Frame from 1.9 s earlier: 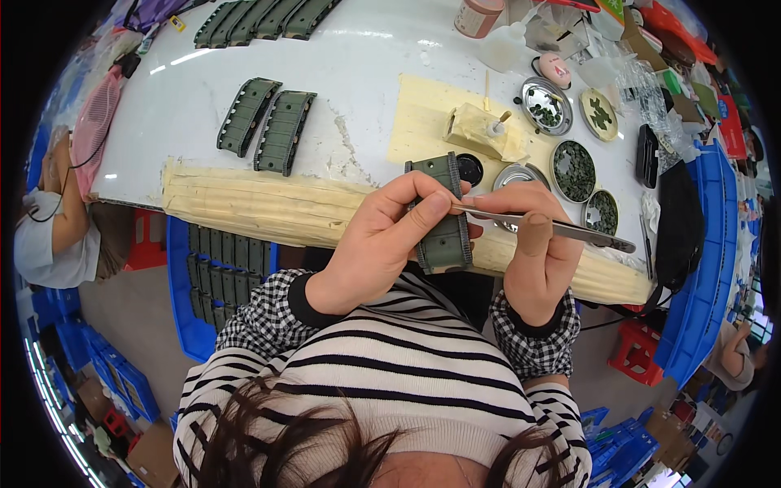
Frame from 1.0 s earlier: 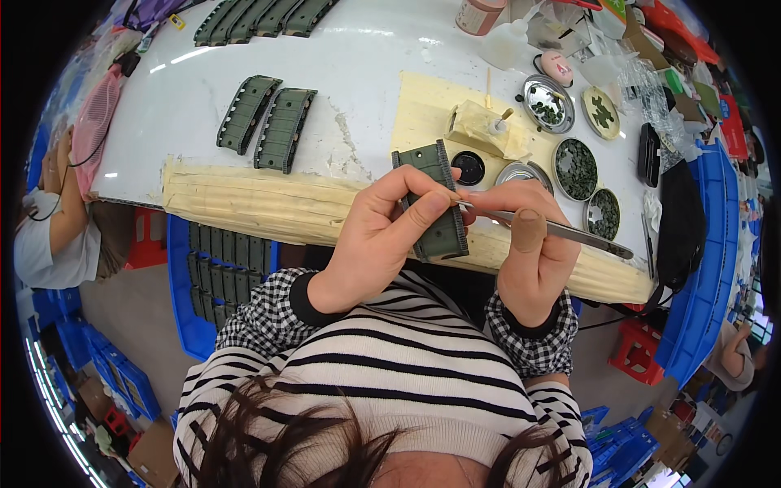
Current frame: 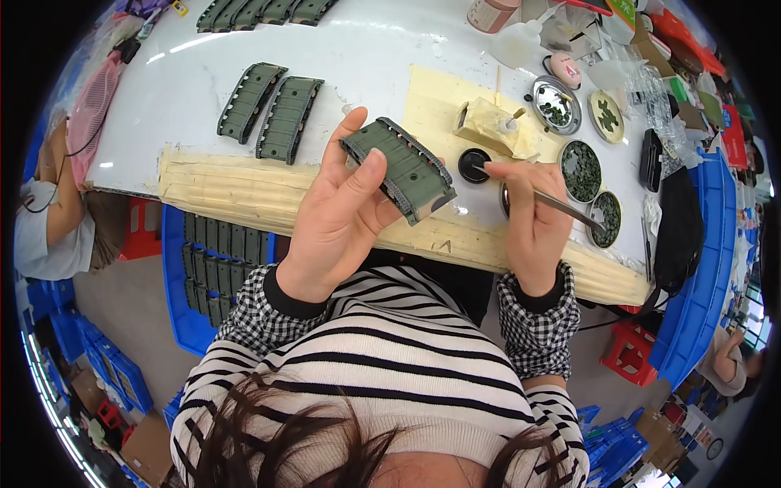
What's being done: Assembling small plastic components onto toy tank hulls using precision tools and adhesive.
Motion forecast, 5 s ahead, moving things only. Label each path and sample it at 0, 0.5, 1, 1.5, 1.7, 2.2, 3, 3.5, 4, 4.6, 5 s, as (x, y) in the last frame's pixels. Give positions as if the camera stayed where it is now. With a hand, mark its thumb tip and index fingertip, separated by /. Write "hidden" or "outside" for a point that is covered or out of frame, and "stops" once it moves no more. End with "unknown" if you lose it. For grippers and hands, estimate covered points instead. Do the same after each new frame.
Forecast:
metal tweezers: (544, 199) (536, 262) (529, 266) (526, 268) (524, 270) (522, 272) (500, 302) (501, 301) (548, 303) (516, 242) (559, 263)
green toy tank hull: (400, 168) (411, 166) (413, 166) (414, 166) (417, 167) (418, 169) (427, 169) (427, 171) (428, 174) (421, 153) (464, 233)
right hand: (507, 174)/(496, 167) (495, 239)/(469, 216) (480, 241)/(464, 216) (476, 243)/(463, 219) (481, 243)/(463, 219) (480, 242)/(463, 218) (440, 297)/(450, 241) (442, 293)/(453, 239) (502, 289)/(516, 247) (431, 222)/(503, 216) (462, 274)/(544, 237)

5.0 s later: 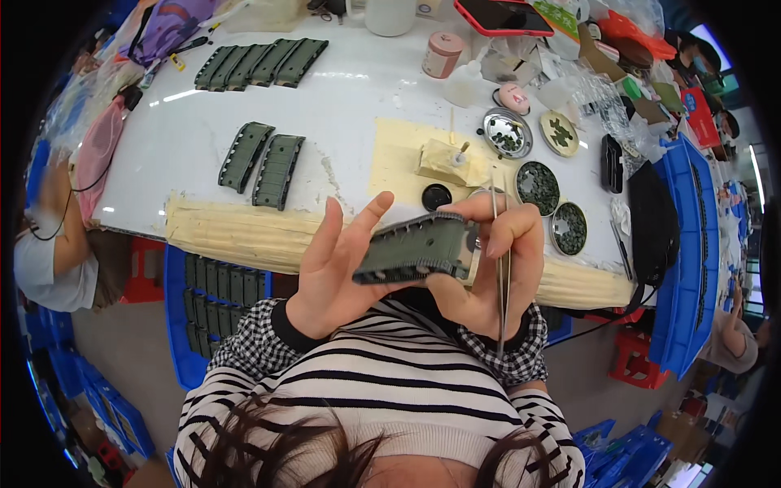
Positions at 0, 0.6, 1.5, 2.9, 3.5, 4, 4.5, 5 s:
metal tweezers: (503, 262) (542, 184) (535, 254) (489, 283) (580, 233) (600, 237) (475, 283) (474, 280)
green toy tank hull: (417, 249) (415, 254) (414, 244) (421, 253) (416, 250) (413, 249) (402, 239) (398, 240)
left hand: (341, 197)/(402, 197) (416, 278)/(433, 229) (414, 268)/(426, 220) (415, 276)/(424, 237) (419, 270)/(428, 228) (416, 258)/(418, 210) (408, 243)/(415, 249) (401, 245)/(410, 253)
right hand: (419, 281)/(488, 244) (538, 185)/(542, 179) (488, 228)/(489, 213) (458, 240)/(452, 214) (569, 227)/(576, 226) (586, 225)/(590, 218) (430, 251)/(427, 231) (421, 257)/(423, 238)

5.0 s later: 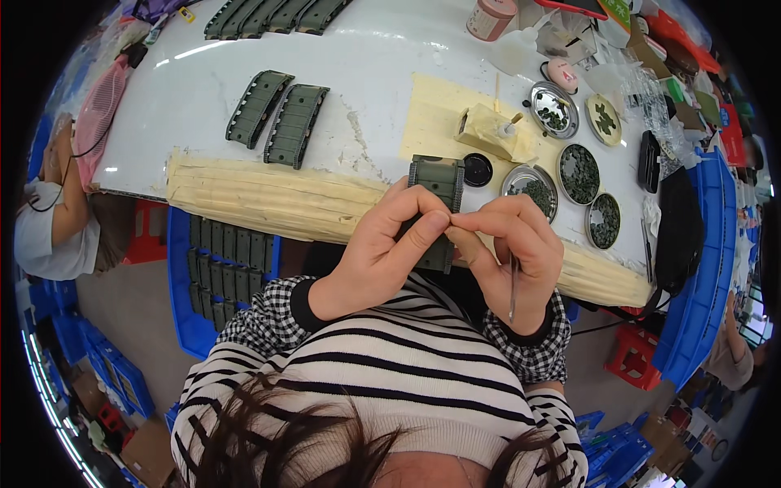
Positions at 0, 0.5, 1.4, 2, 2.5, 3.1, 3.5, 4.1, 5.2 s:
metal tweezers: (514, 268) (509, 264) (497, 293) (537, 148) (574, 219) (573, 213) (549, 181) (561, 215) hidden
green toy tank hull: (432, 212) (441, 226) (446, 233) (420, 214) (428, 227) (426, 227) (429, 188) (425, 207) (400, 185)
glue applicator needle with tan handle: (516, 118) (516, 118) (516, 118) (521, 112) (517, 166) (519, 163) (530, 124) (507, 165) (513, 117)
left hand: (436, 220)/(444, 228) (443, 240)/(449, 158) (440, 242)/(467, 175) (410, 178)/(449, 161) (415, 183)/(465, 179) (411, 182)/(465, 176) (422, 194)/(433, 137) (446, 224)/(443, 146) (428, 217)/(391, 160)
right hand: (457, 234)/(464, 215) (476, 205)/(487, 190) (469, 224)/(473, 200) (529, 126)/(530, 113) (533, 164)/(520, 155) (537, 157)/(524, 148) (544, 123)/(547, 122) (517, 161)/(508, 153) (536, 156)/(551, 128)

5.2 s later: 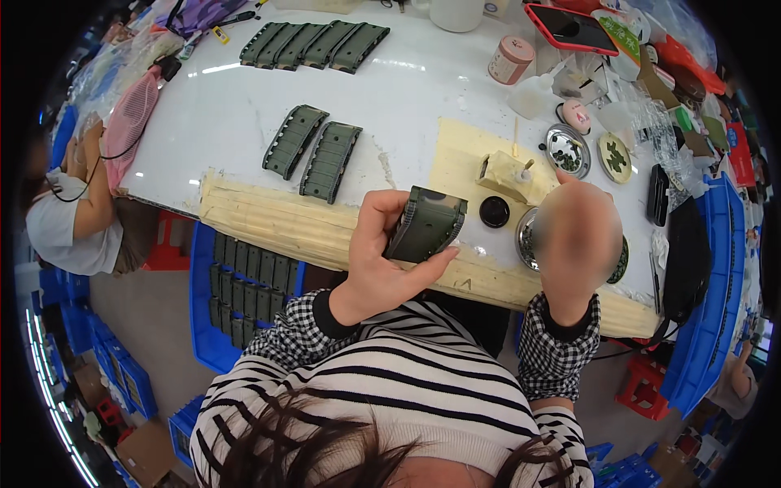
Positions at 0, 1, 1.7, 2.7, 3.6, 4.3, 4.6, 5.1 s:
metal tweezers: hidden (551, 293) (606, 308) (576, 245) (568, 260) (511, 335) stops
green toy tank hull: (426, 226) (379, 158) (376, 166) stops
green toy tank hull: (359, 46) (359, 46) (379, 33) (433, 240) (474, 280) (467, 265) stops
left hand: (450, 254)/(418, 201) (388, 171)/(363, 140) (394, 37)/(377, 24) (436, 220)/(444, 184) (476, 238)/(486, 270) (462, 224)/(475, 254) stops
right hand: (548, 199)/(563, 174) (517, 247)/(527, 222) (653, 318)/(582, 267) (549, 231)/(547, 226) (538, 254)/(512, 250) (468, 311)/(477, 274) (468, 310)/(478, 270) (471, 308)/(478, 268)

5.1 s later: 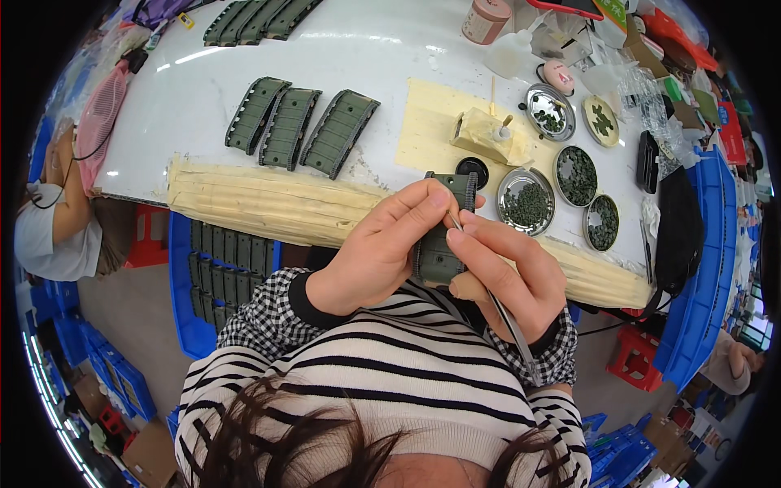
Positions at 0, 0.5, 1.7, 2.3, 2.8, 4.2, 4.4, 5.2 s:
metal tweezers: (498, 305) (551, 220) (539, 254) (537, 249) (538, 250) (519, 304) stops
green toy tank hull: (443, 229) (416, 207) (398, 190) (400, 192) (400, 192) (402, 203) stops
left hand: (433, 187)/(454, 223) (424, 215)/(405, 133) (390, 183)/(404, 153) (394, 184)/(409, 156) (397, 184)/(409, 156) (397, 202)/(402, 156) (395, 201)/(400, 156) (399, 206)/(407, 158)
right hand: (450, 279)/(455, 234) (514, 195)/(506, 186) (496, 232)/(478, 211) (495, 227)/(477, 209) (489, 226)/(476, 212) (471, 269)/(471, 239) (471, 267)/(470, 237) (470, 283)/(477, 247)

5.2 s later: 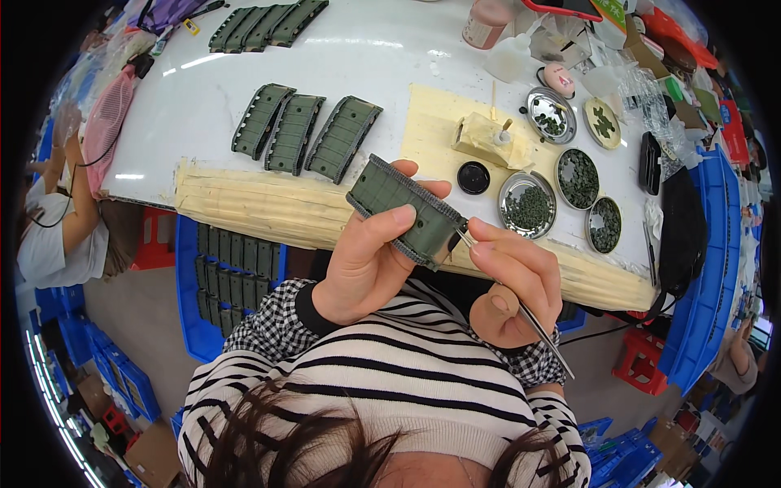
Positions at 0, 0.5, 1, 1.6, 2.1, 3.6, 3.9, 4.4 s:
metal tweezers: (520, 305) (516, 306) (573, 223) (559, 209) (562, 207) (534, 254) (533, 249) (539, 209)
green toy tank hull: (406, 211) (405, 209) (394, 202) (415, 213) (423, 221) (447, 242) (447, 241) (394, 198)
left hand: (400, 209)/(408, 163) (399, 209)/(404, 163) (392, 194)/(409, 161) (424, 209)/(416, 149) (417, 198)/(429, 215) (431, 202)/(449, 231) (435, 201)/(452, 232) (403, 213)/(391, 141)
right hand: (469, 285)/(475, 249) (471, 276)/(473, 242) (543, 200)/(537, 198) (528, 190)/(527, 183) (531, 187)/(529, 181) (485, 242)/(468, 224) (488, 236)/(469, 224) (498, 186)/(490, 181)

